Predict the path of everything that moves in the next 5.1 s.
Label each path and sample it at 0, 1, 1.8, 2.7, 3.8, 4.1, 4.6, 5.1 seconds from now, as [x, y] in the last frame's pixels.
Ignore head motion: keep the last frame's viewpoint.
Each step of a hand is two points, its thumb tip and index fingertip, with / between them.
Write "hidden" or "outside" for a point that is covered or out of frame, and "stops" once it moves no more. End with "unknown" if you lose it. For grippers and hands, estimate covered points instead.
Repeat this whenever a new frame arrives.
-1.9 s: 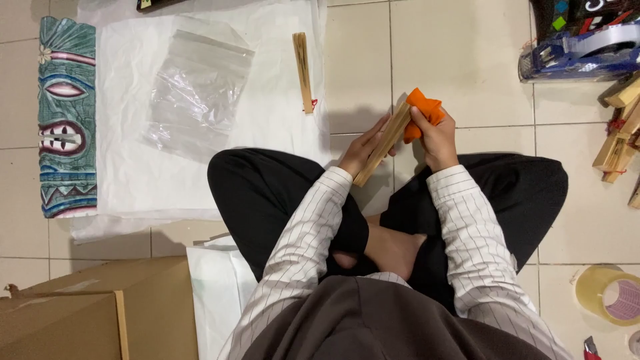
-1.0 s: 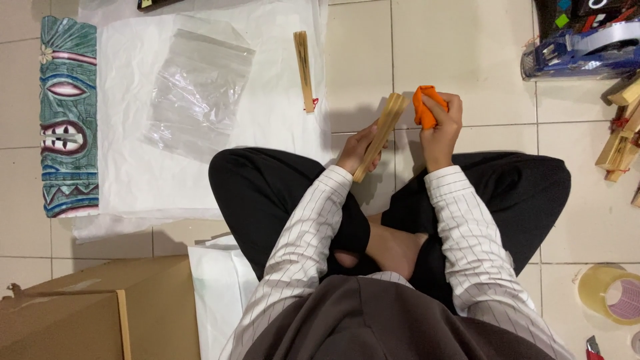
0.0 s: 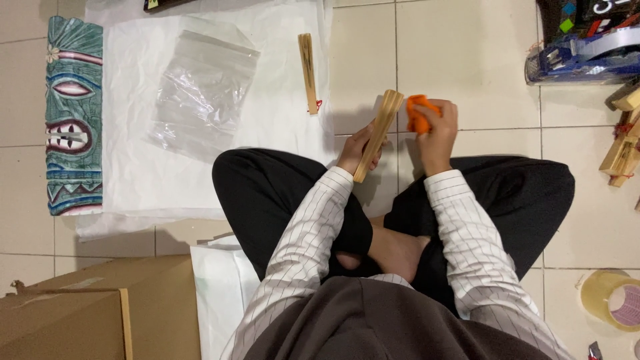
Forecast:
folded wooden hand fan: [378, 135] [368, 129] [364, 125] [350, 119] [355, 114] [360, 115] [368, 118] [384, 132]
orange cloth: [420, 112] [377, 140] [372, 149] [384, 168] [363, 161] [364, 158] [370, 158] [421, 104]
left hand: [370, 126]/[380, 123] [363, 119]/[370, 125] [356, 115]/[364, 121] [340, 110]/[352, 115] [347, 109]/[356, 104] [353, 109]/[363, 107] [360, 113]/[366, 105] [384, 127]/[387, 122]
right hand: [421, 116]/[416, 110] [377, 142]/[368, 134] [379, 153]/[369, 135] [384, 172]/[375, 166] [368, 160]/[352, 155] [371, 157]/[351, 151] [367, 158]/[358, 151] [423, 111]/[419, 100]

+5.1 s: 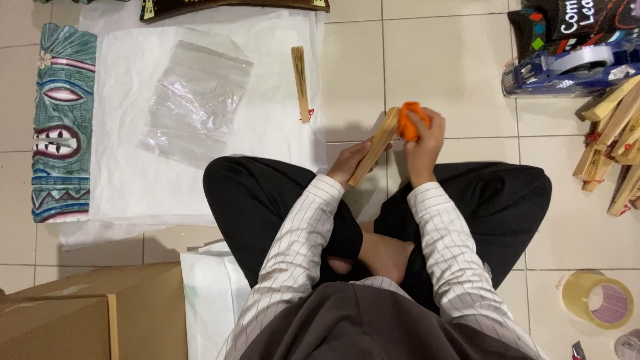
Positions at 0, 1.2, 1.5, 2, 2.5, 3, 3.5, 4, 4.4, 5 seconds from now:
folded wooden hand fan: [376, 146] [382, 160] [381, 158] [375, 146] [354, 132] [358, 135] [361, 138] [354, 134] stops
orange cloth: [411, 120] [426, 128] [429, 128] [427, 125] [469, 130] [443, 124] [389, 142] [393, 144] [389, 152] [380, 158]
left hand: [376, 141]/[378, 136] [380, 158]/[386, 146] [378, 157]/[384, 144] [373, 152]/[367, 125] [351, 130]/[350, 115] [353, 133]/[356, 118] [365, 137]/[359, 124] [372, 144]/[351, 120] [365, 138]/[352, 124] [369, 144]/[358, 127]
right hand: [413, 126]/[409, 116] [423, 129]/[419, 121] [432, 141]/[426, 118] [429, 134]/[427, 111] [469, 129]/[471, 125] [441, 120]/[444, 108] [382, 136]/[381, 131] [387, 140]/[384, 134] [383, 150]/[378, 140] [375, 161]/[373, 152]

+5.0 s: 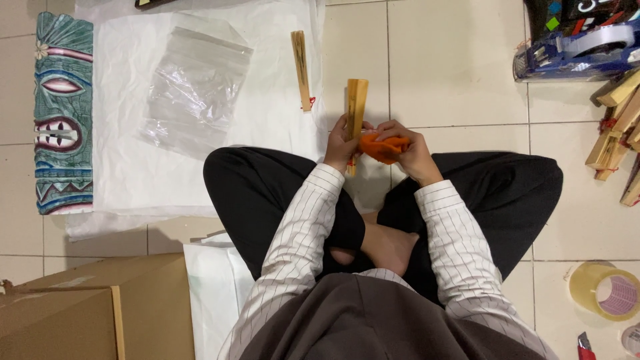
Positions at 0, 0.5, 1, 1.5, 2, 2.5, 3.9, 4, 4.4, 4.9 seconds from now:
folded wooden hand fan: [354, 124] [356, 125] [363, 130] [352, 122] [365, 130] [365, 136] [355, 130] [354, 131] [363, 137] [372, 140]
orange cloth: [382, 146] [388, 140] [381, 141] [371, 132] [379, 139] [378, 144] [350, 166] [356, 156] [364, 147] [440, 107]
left hand: [371, 132]/[360, 114] [371, 144]/[362, 113] [369, 132]/[364, 117] [357, 125]/[348, 111] [373, 136]/[365, 117] [354, 120]/[367, 122] [353, 121]/[361, 127] [354, 120]/[361, 127] [362, 131]/[366, 138] [372, 132]/[375, 130]
right hand: [377, 149]/[375, 139] [384, 136]/[386, 133] [387, 136]/[376, 139] [383, 143]/[374, 135] [383, 147]/[385, 140] [375, 146]/[378, 136] [371, 161]/[344, 157] [370, 166]/[352, 147] [377, 157]/[363, 138] [434, 110]/[442, 97]

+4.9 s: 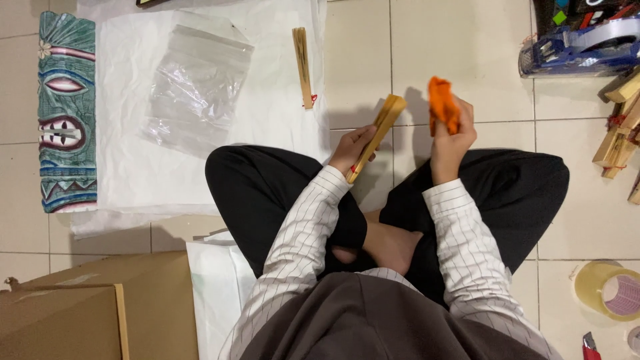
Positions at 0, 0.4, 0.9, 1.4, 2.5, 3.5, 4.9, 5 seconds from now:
folded wooden hand fan: [374, 138] [378, 145] [384, 138] [391, 142] [392, 142] [387, 140] [371, 126] [370, 124]
orange cloth: [443, 104] [413, 112] [391, 132] [433, 111] [433, 115] [441, 112] stops
left hand: [374, 129]/[378, 127] [379, 135]/[382, 131] [390, 141]/[378, 123] [393, 150]/[382, 133] [393, 152]/[387, 139] [393, 148]/[385, 135] [374, 124]/[372, 119] [361, 114]/[371, 113]
right hand: [437, 107]/[445, 94] [420, 113]/[416, 105] [393, 132]/[391, 134] [433, 109]/[429, 107] [433, 119]/[431, 112] [442, 115]/[440, 110] stops

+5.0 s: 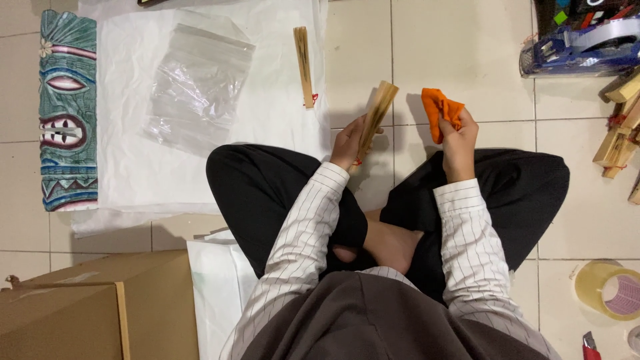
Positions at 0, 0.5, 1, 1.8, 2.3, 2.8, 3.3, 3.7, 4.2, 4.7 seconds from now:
folded wooden hand fan: [371, 125] [374, 127] [371, 124] [361, 121] [365, 127] [353, 130] [345, 128] [339, 122] stops
orange cloth: [441, 111] [419, 116] [418, 116] [415, 117] [418, 118] [359, 145] [375, 144] [369, 165] [377, 156] [371, 143]
left hand: [362, 115]/[372, 114] [368, 118]/[375, 115] [363, 118]/[369, 115] [359, 115]/[362, 112] [357, 118]/[365, 116] [346, 117]/[353, 112] [337, 113]/[335, 105] [331, 114]/[330, 110] [328, 113]/[333, 110] [333, 111]/[332, 108]
right hand: [443, 117]/[441, 111] [418, 118]/[419, 112] [418, 118]/[419, 112] [415, 122]/[414, 113] [414, 120]/[417, 109] [368, 150]/[362, 139] [388, 159]/[374, 135] [376, 165]/[367, 158] [383, 157]/[375, 147] [349, 162]/[364, 135]

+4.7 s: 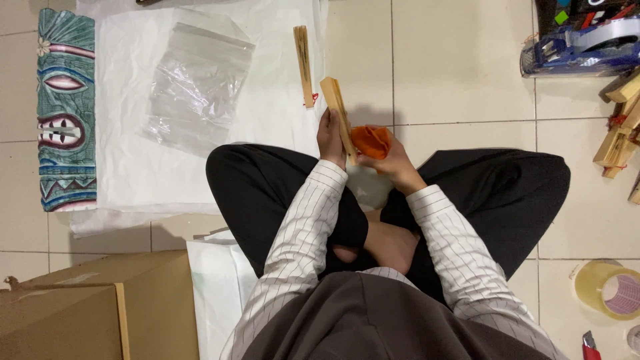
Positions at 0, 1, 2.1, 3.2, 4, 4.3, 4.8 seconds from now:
folded wooden hand fan: [341, 121] [344, 128] [367, 144] [358, 117] [360, 119] [359, 119] [358, 127]
orange cloth: [371, 141] [367, 142] [401, 117] [430, 110] [419, 116] [412, 116] [433, 113]
left hand: [333, 109]/[332, 106] [332, 113]/[342, 114] [368, 124]/[376, 118] [369, 124]/[351, 105] [368, 124]/[367, 107] [368, 125]/[365, 105] [351, 113]/[355, 107]
right hand: [349, 160]/[364, 133] [370, 157]/[362, 129] [410, 118]/[400, 111] [429, 112]/[435, 100] [420, 122]/[415, 104] [416, 127]/[407, 106] [434, 111]/[436, 103]

